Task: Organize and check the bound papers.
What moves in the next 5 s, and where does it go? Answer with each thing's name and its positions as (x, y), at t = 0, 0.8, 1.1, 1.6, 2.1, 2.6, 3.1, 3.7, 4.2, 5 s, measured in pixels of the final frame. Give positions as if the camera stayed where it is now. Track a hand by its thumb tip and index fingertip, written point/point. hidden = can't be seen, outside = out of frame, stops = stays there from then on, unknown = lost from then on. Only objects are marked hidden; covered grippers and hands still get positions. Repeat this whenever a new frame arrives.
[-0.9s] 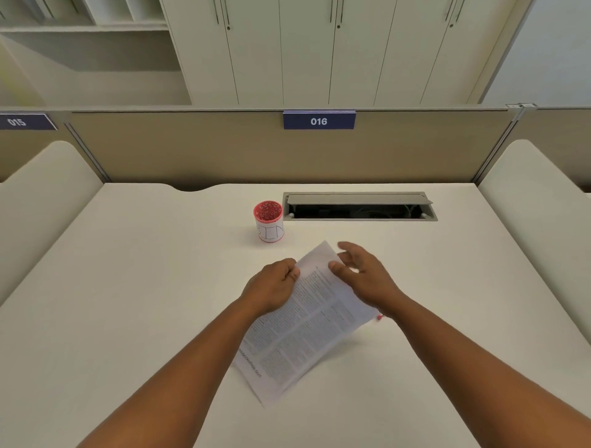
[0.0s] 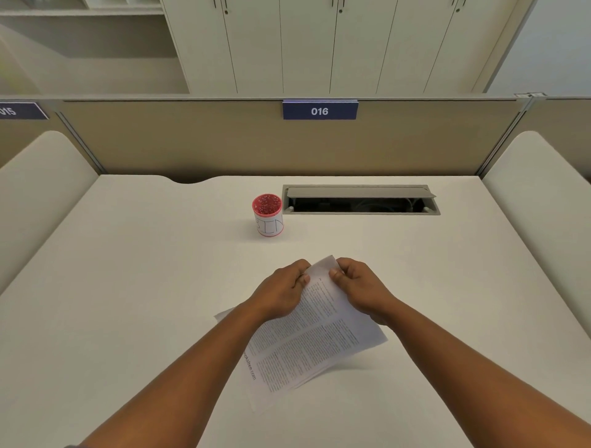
stack of printed paper sheets: (298, 331) (297, 328) (299, 329) (300, 331) (303, 341) (298, 335) (299, 334) (309, 341) (296, 336) (298, 339)
small silver and pink stapler: (378, 281) (378, 281) (378, 281) (378, 281) (378, 281) (378, 281) (378, 281) (378, 281) (378, 290) (342, 257)
left hand: (309, 274)/(310, 280) (313, 274)/(313, 256) (314, 276)/(316, 258) (316, 273)/(317, 250) (315, 275)/(314, 253) (311, 272)/(304, 287) (311, 273)/(303, 288) (313, 279)/(306, 295) (306, 277)/(302, 291) (311, 281)/(306, 294)
right hand: (332, 267)/(325, 276) (330, 265)/(320, 274) (327, 264)/(319, 273) (328, 264)/(321, 268) (323, 267)/(318, 274) (324, 272)/(321, 270) (323, 272)/(321, 273) (328, 271)/(327, 276) (372, 297)/(385, 293) (338, 260)/(337, 258)

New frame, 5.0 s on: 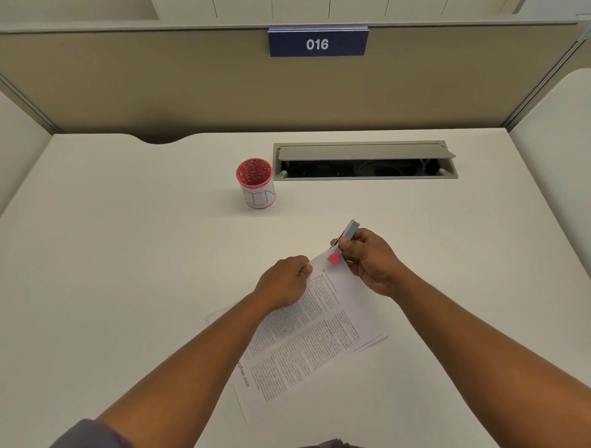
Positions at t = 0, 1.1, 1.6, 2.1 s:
stack of printed paper sheets: (294, 331) (311, 293) (324, 279) (323, 279)
small silver and pink stapler: (344, 240) (397, 253) (398, 256) (398, 259)
left hand: (308, 265)/(303, 280) (273, 243)/(284, 254) (279, 237)/(290, 243) (283, 235)/(294, 241)
right hand: (339, 241)/(338, 237) (392, 255)/(396, 254) (373, 259)/(386, 244) (319, 290)/(341, 254)

